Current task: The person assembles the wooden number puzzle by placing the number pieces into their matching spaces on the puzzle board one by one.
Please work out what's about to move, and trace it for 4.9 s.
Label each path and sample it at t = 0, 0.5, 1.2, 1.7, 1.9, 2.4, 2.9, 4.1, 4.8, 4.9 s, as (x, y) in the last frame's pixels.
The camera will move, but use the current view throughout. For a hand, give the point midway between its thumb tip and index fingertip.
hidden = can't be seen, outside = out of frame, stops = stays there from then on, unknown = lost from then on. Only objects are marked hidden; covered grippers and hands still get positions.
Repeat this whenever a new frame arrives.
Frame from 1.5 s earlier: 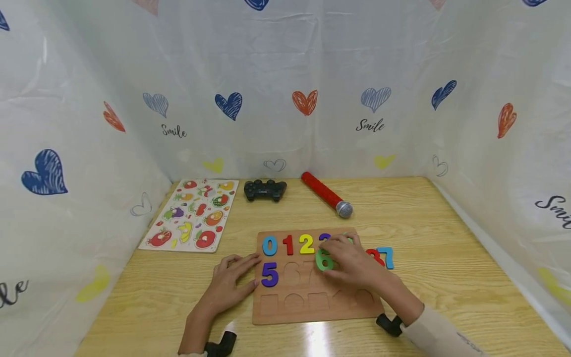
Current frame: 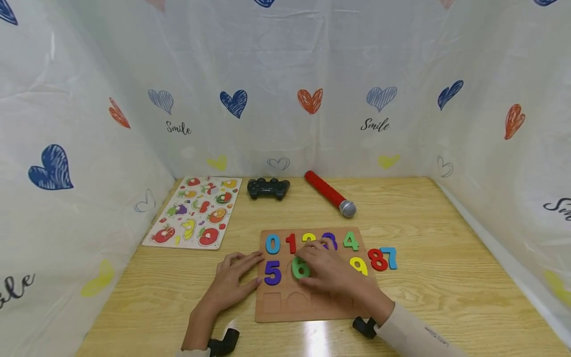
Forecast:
right hand: (293, 270) (289, 274) (290, 273) (315, 264) (326, 262) (348, 260) (364, 258) (387, 259) stops

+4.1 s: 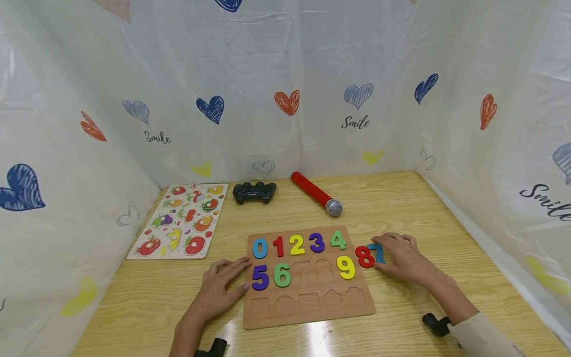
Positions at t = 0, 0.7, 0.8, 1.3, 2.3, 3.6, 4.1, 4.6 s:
blue number 7 piece: (377, 253) (380, 255) (381, 254) (372, 255) (345, 259) (321, 263) (313, 266) (307, 268)
right hand: (373, 255) (377, 258) (376, 258) (369, 259) (341, 263) (315, 268) (307, 270) (299, 273)

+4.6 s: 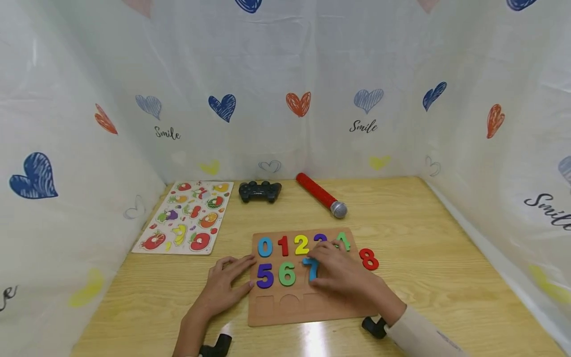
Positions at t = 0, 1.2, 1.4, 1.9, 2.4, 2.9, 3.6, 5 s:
red number 8 piece: (368, 259) (368, 259) (368, 259) (368, 259) (368, 259) (371, 258) (373, 259) (354, 257)
right hand: (305, 273) (302, 274) (303, 271) (330, 265) (353, 261) (364, 260) (367, 262) (348, 261)

